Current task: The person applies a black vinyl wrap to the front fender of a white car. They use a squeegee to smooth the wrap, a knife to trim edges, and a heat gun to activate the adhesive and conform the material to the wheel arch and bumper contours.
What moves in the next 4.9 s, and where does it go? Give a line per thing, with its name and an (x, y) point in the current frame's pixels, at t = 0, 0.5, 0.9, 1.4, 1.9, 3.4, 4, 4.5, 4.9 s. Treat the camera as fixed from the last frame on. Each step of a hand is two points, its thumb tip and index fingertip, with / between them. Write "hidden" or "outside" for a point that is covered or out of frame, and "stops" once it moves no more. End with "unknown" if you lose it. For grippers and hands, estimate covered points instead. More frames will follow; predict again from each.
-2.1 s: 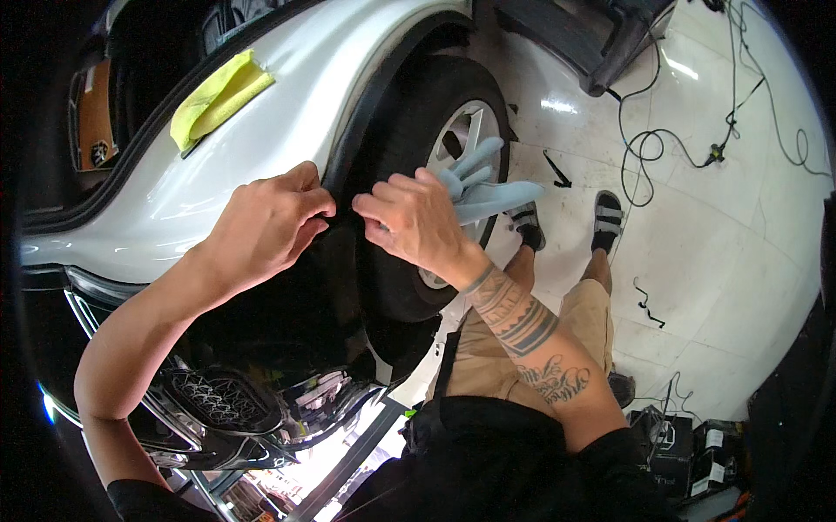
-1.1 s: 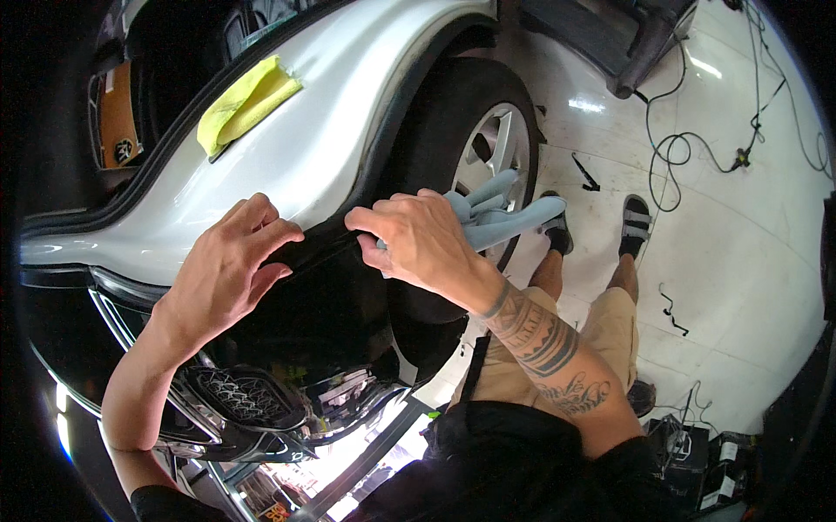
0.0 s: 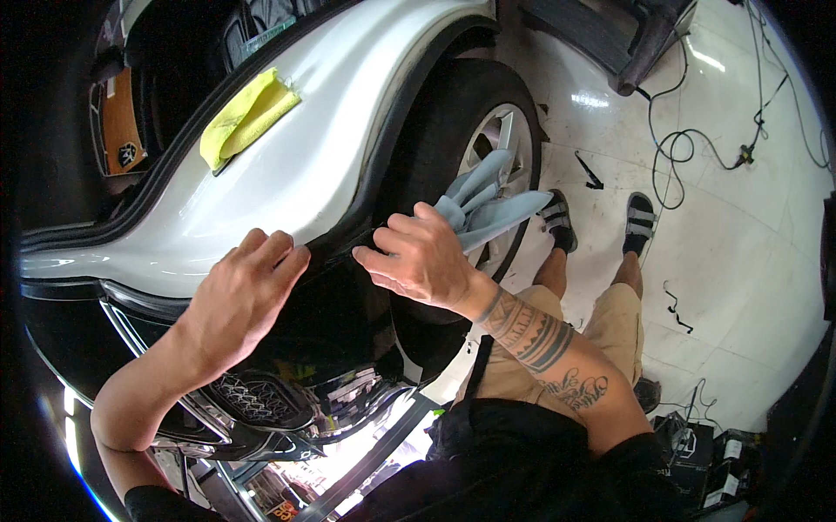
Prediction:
light blue cloth: (483, 206) (481, 228) (482, 249) (483, 251) (484, 254) (466, 249) (480, 255) (491, 254) (517, 217)
left hand: (281, 285)/(296, 260) (309, 279)/(313, 244) (367, 240)/(380, 228) (355, 237)/(372, 209) (316, 268)/(294, 252) (329, 247)/(302, 242) (329, 245)/(305, 243) (329, 244)/(308, 236) (353, 259)/(316, 235)
right hand: (370, 273)/(359, 253) (370, 270)/(357, 252) (378, 279)/(356, 254) (375, 285)/(354, 257) (379, 281)/(354, 249) (384, 302)/(359, 278) (416, 291)/(389, 259) (394, 211)/(416, 207) (395, 239)/(393, 220)

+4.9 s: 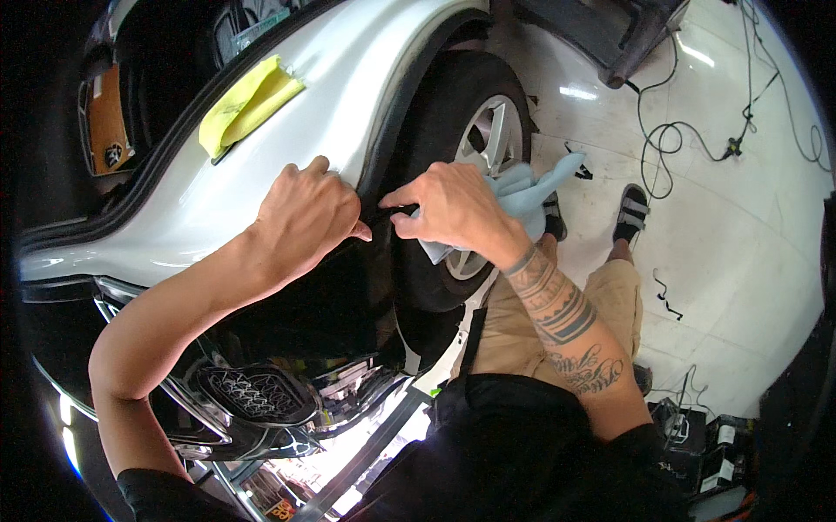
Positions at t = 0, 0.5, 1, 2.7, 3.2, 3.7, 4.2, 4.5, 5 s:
light blue cloth: (516, 202) (506, 287) (469, 294) (497, 193) (473, 199) (512, 248) (515, 234) (484, 184) (457, 158)
left hand: (355, 245)/(318, 221) (355, 210)/(353, 199) (359, 217)/(370, 209) (358, 209)/(377, 191) (386, 210)/(378, 202) (342, 251)/(340, 215) (305, 255)/(284, 244) (299, 237)/(276, 239) (290, 222)/(278, 224)
right hand: (397, 224)/(394, 206) (473, 225)/(480, 237) (437, 276)/(437, 264) (446, 230)/(433, 214) (438, 236)/(427, 224) (405, 203)/(422, 174) (394, 228)/(393, 212) (349, 239)/(350, 229) (318, 237)/(333, 235)

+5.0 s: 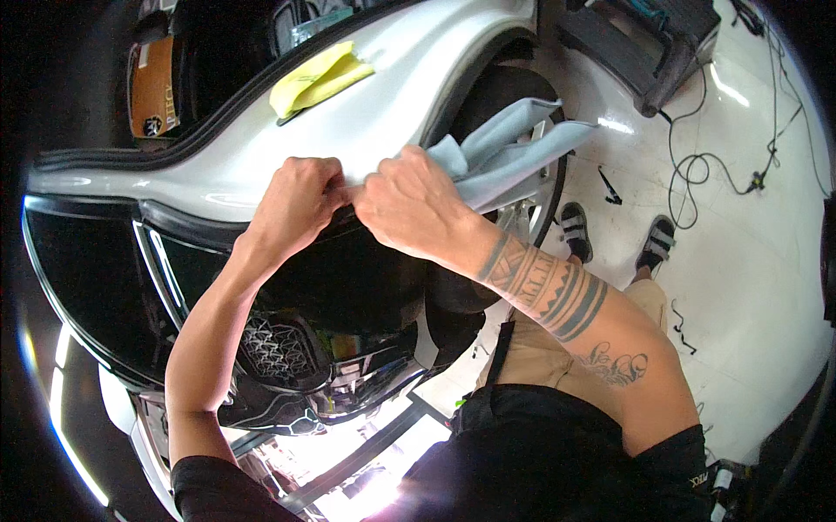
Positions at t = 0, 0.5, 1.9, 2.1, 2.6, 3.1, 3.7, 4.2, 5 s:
light blue cloth: (499, 154) (499, 134) (554, 177) (550, 187) (538, 189) (530, 157) (468, 242) (503, 199) (503, 197)
left hand: (342, 190)/(331, 191) (410, 278)/(401, 237) (422, 300)/(407, 202) (417, 302)/(405, 204) (402, 302)/(401, 205) (384, 294)/(401, 200) (345, 281)/(398, 194) (340, 279)/(396, 194) (333, 276)/(396, 196)
right hand: (366, 208)/(379, 209) (387, 203)/(394, 197) (452, 191)/(449, 175) (448, 193)/(445, 184) (450, 202)/(449, 188) (446, 215)/(452, 208) (466, 254)/(460, 221) (434, 219)/(429, 214) (445, 231)/(426, 203)

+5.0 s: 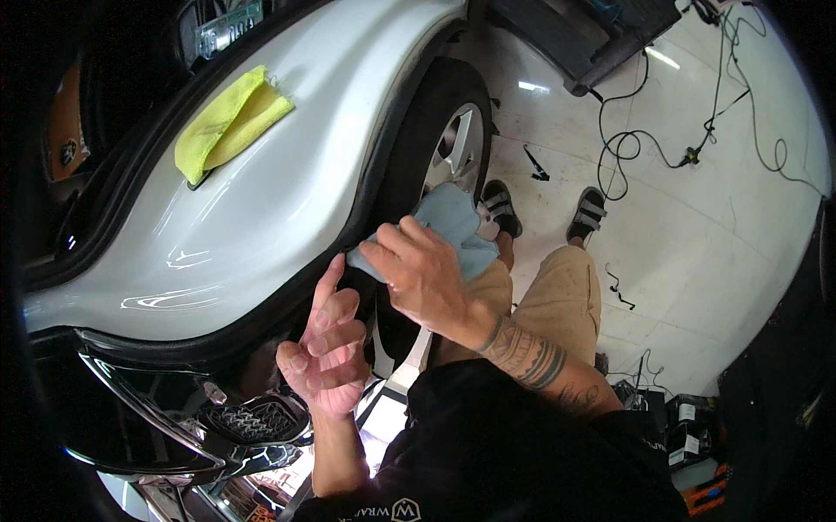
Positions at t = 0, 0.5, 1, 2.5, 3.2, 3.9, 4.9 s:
light blue cloth: (447, 230) (471, 222) (483, 234) (605, 336) (704, 290) (707, 71) hidden
yellow microfiber cloth: (230, 123) (230, 123) (230, 123) (221, 128) (259, 107) (191, 148) (242, 126)
left hand: (302, 367)/(339, 259) (290, 356)/(339, 257) (268, 343)/(334, 255) (262, 156)/(264, 129) (309, 131)/(296, 120) (261, 85)/(281, 86) (338, 131)/(279, 138)
right hand: (390, 271)/(368, 248) (407, 256)/(393, 241) (402, 251)/(398, 249) (676, 298)/(646, 274) (759, 272)/(743, 244) unknown

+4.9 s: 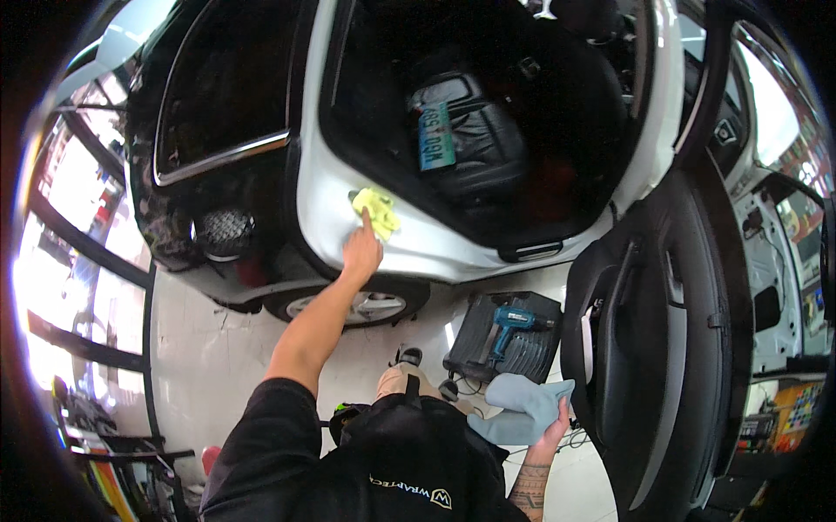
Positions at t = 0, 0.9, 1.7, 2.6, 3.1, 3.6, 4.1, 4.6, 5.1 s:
light blue cloth: (522, 408) (368, 338) (331, 321) (333, 336) (288, 347) (327, 384) stops
slim metal utility knife: hidden hidden hidden hidden hidden hidden hidden (388, 290) (348, 274)
left hand: (376, 253)/(369, 222) (292, 362)/(298, 347) (303, 386)/(309, 380) (277, 397)/(284, 394) (277, 370)/(273, 335) (334, 396)/(327, 371) (309, 300)/(297, 289) (336, 270)/(332, 273) (338, 266)/(340, 272)
right hand: (564, 398)/(552, 384) (370, 318)/(373, 310) (340, 303)/(346, 296) (342, 325)/(345, 323) (315, 340)/(311, 327) (383, 413)/(379, 409) (441, 385)/(436, 384) (393, 308)/(383, 297) (358, 282)/(355, 278)

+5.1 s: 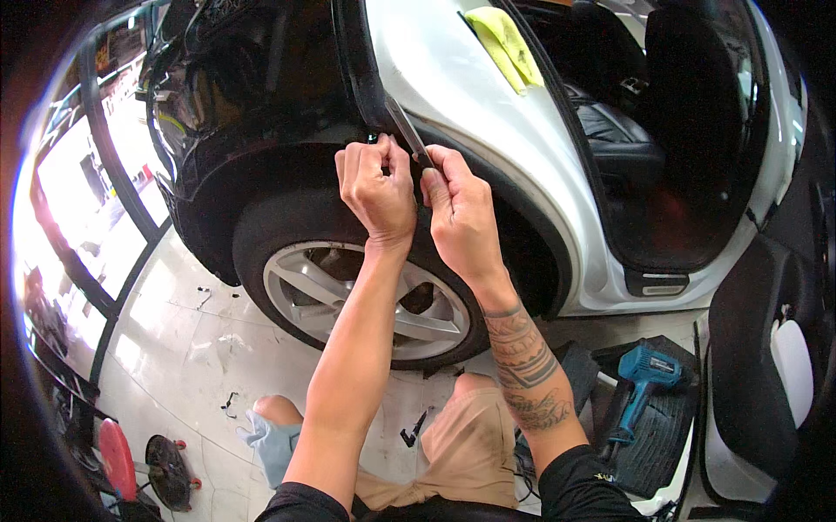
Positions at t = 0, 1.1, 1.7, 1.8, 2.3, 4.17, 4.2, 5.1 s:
slim metal utility knife: (410, 136) (404, 136) (386, 144) (386, 145) (386, 142) (520, 209) (515, 207) (431, 105)
left hand: (390, 141)/(390, 152) (396, 136)/(403, 150) (403, 137)/(407, 159) (402, 136)/(407, 158) (405, 140)/(410, 156) (390, 144)/(389, 150) (390, 144)/(389, 150) (406, 139)/(419, 144)
right hand: (427, 166)/(421, 160) (418, 171)/(424, 173) (396, 174)/(402, 176) (395, 175)/(401, 178) (390, 171)/(402, 177) (520, 224)/(504, 249) (518, 220)/(502, 245) (448, 115)/(456, 131)

